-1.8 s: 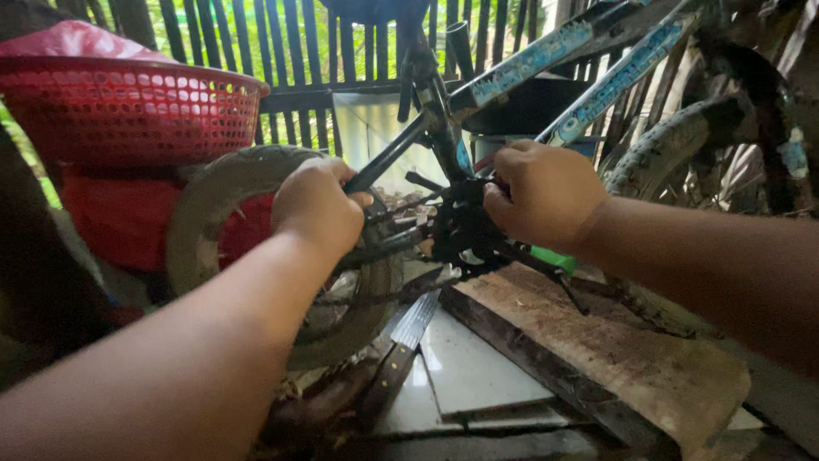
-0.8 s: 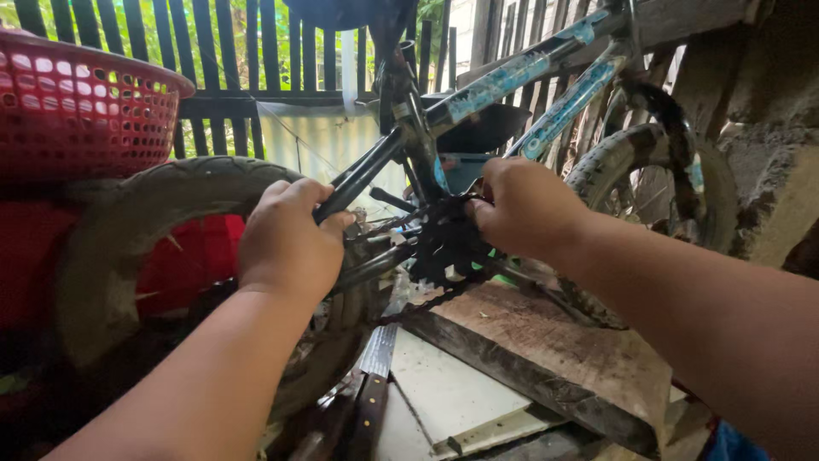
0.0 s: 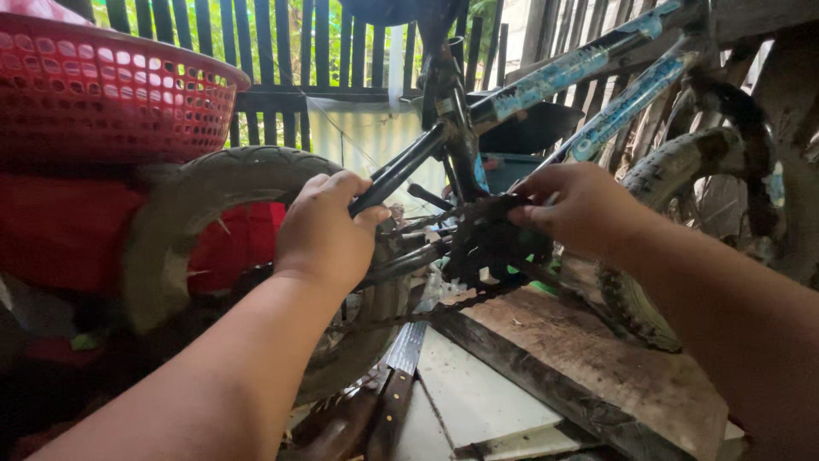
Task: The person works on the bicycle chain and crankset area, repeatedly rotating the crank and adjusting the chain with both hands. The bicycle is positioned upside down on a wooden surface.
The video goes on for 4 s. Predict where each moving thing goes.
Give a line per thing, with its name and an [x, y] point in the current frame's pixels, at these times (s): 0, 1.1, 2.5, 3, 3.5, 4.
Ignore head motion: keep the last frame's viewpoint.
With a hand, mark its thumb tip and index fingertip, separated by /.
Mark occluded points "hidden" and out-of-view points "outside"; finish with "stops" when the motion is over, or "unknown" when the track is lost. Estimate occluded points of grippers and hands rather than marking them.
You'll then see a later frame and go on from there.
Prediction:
dark bicycle chain: [435, 311] [478, 300] [476, 303] [451, 314] stops
black chainring with crank arm: [489, 246] [516, 235] [533, 245] [537, 250] [551, 247] [537, 256]
left hand: [381, 212]/[364, 191] [482, 236]/[476, 194] [470, 219]/[465, 188] [401, 210]/[376, 164] [407, 213]/[382, 169] [412, 244]/[382, 169]
right hand: [512, 216]/[510, 198] [511, 262]/[532, 183] [523, 283]/[540, 191] [524, 282]/[537, 190] [521, 281]/[542, 192] [520, 219]/[520, 195]

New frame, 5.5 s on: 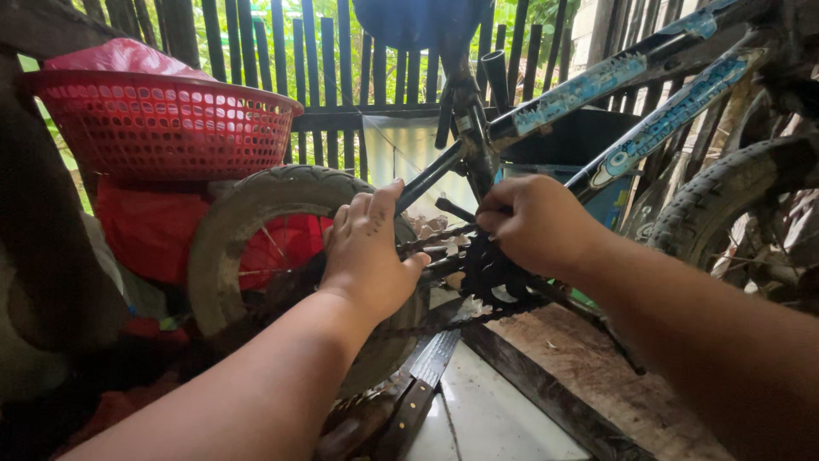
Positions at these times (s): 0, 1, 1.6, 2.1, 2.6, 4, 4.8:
dark bicycle chain: [454, 324] [458, 323] [452, 324] [450, 327] [443, 326] [432, 330] [425, 335]
left hand: [424, 259]/[397, 181] [421, 262]/[398, 182] [421, 261]/[397, 182] [419, 261]/[395, 184] [417, 260]/[395, 183] [428, 268]/[392, 182] [404, 264]/[384, 191]
right hand: [480, 219]/[478, 216] [442, 236]/[449, 233] [485, 224]/[490, 207] [517, 215]/[514, 214] [525, 214]/[523, 211] [507, 297]/[540, 247] [513, 299]/[554, 240]

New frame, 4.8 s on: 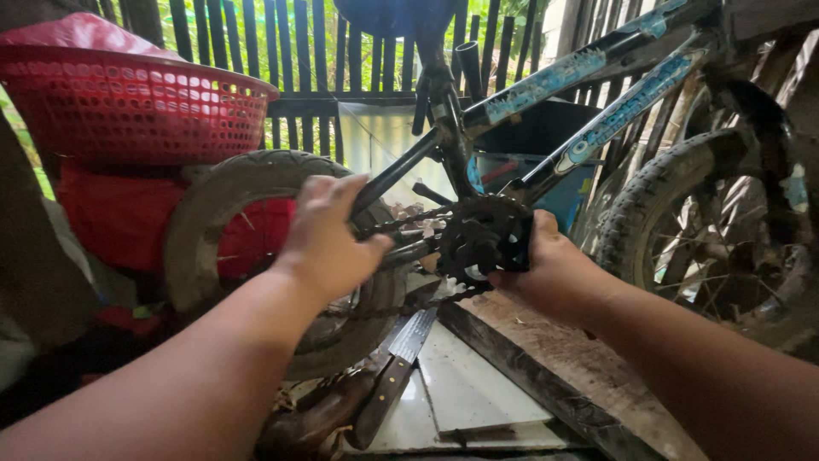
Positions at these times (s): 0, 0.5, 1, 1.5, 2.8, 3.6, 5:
dark bicycle chain: [412, 306] [412, 306] [412, 306] [412, 306] [412, 306] [404, 307] [428, 300]
left hand: [384, 243]/[363, 174] [272, 271]/[257, 246] [283, 287]/[246, 258] [241, 281]/[245, 275] [297, 322]/[293, 321] [287, 312]/[292, 308] [442, 231]/[434, 208]
right hand: [486, 274]/[523, 219] [489, 272]/[530, 218] [487, 269]/[524, 220] [485, 271]/[524, 218] [482, 272]/[520, 221] [482, 271]/[518, 223] [570, 275]/[552, 302]

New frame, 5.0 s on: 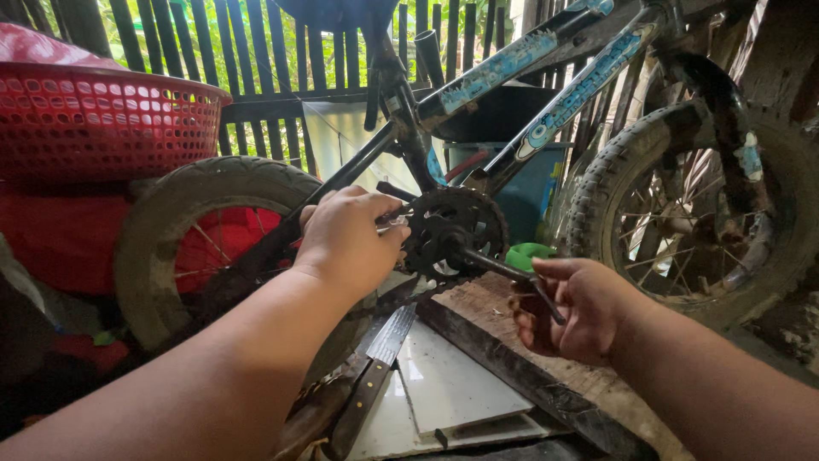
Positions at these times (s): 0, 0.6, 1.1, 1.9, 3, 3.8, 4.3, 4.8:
dark bicycle chain: [397, 303] [391, 299] [391, 299] [391, 299] [383, 301] [396, 292] [395, 214] [407, 212]
left hand: [406, 231]/[397, 207] [338, 195]/[330, 174] [338, 199]/[333, 183] [338, 199]/[329, 181] [341, 200]/[331, 180] [343, 201]/[333, 181] [342, 200]/[334, 182] [372, 212]/[365, 186]
right hand: [540, 266]/[525, 295] [531, 222]/[539, 231] [525, 188]/[524, 198] [409, 163]/[414, 175] [439, 261]/[457, 280] [505, 238]/[513, 257] [516, 198]/[526, 215] [508, 190]/[522, 193]

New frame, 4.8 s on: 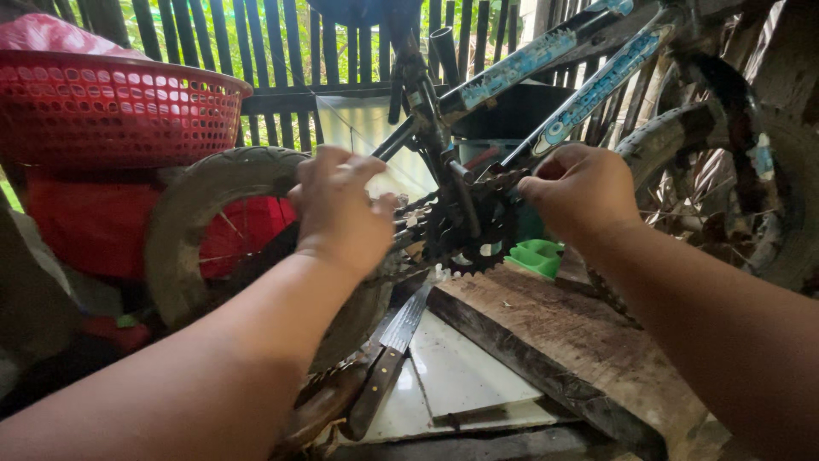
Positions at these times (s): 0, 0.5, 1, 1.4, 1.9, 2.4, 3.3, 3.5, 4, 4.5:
dark bicycle chain: [422, 202] [477, 182] [480, 181] [482, 187] [489, 189] [407, 210] [407, 207] [410, 206] [408, 205] [404, 204]
left hand: [389, 202]/[382, 177] [417, 197]/[417, 188] [421, 199]/[423, 192] [423, 196]/[424, 192] [446, 231]/[437, 196] [457, 298]/[450, 297] [448, 271]/[448, 287] [444, 260]/[450, 277] [448, 270]/[449, 291] [450, 264]/[457, 272]
right hand: [521, 182]/[534, 186] [515, 185]/[527, 187] [517, 186]/[530, 188] [524, 201]/[529, 200] [502, 227]/[530, 235] [502, 225]/[519, 242] [519, 222]/[522, 217] [521, 222]/[521, 217] [512, 230]/[515, 231] [513, 231]/[511, 241]

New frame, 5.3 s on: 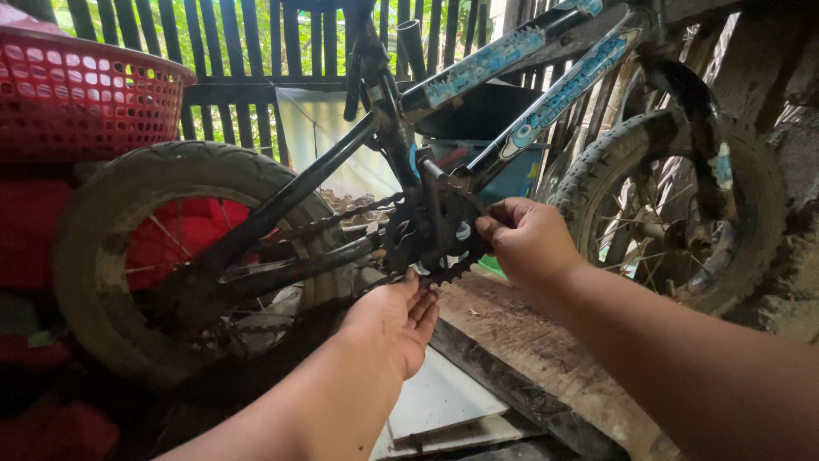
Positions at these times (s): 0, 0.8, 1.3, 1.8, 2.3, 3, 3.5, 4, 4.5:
small blue and black bicycle: [399, 141] [399, 141] [399, 141] [399, 141] [391, 143] [389, 136] stops
dark bicycle chain: [366, 209] [366, 208] [365, 208] [377, 307] stops
left hand: [413, 275]/[419, 279] [420, 283]/[420, 291] [424, 282]/[422, 293] [396, 285]/[394, 299] [335, 178]/[321, 152] [339, 170]/[332, 141] [338, 170]/[330, 141] [335, 174]/[331, 148] [332, 172]/[332, 148]
right hand: [476, 218]/[471, 222] [457, 264]/[461, 273] [458, 268]/[461, 277] [503, 230]/[506, 231] [414, 141]/[419, 146] [415, 167]/[408, 150] [417, 168]/[410, 157] [410, 121]/[400, 153] [367, 157]/[377, 172]

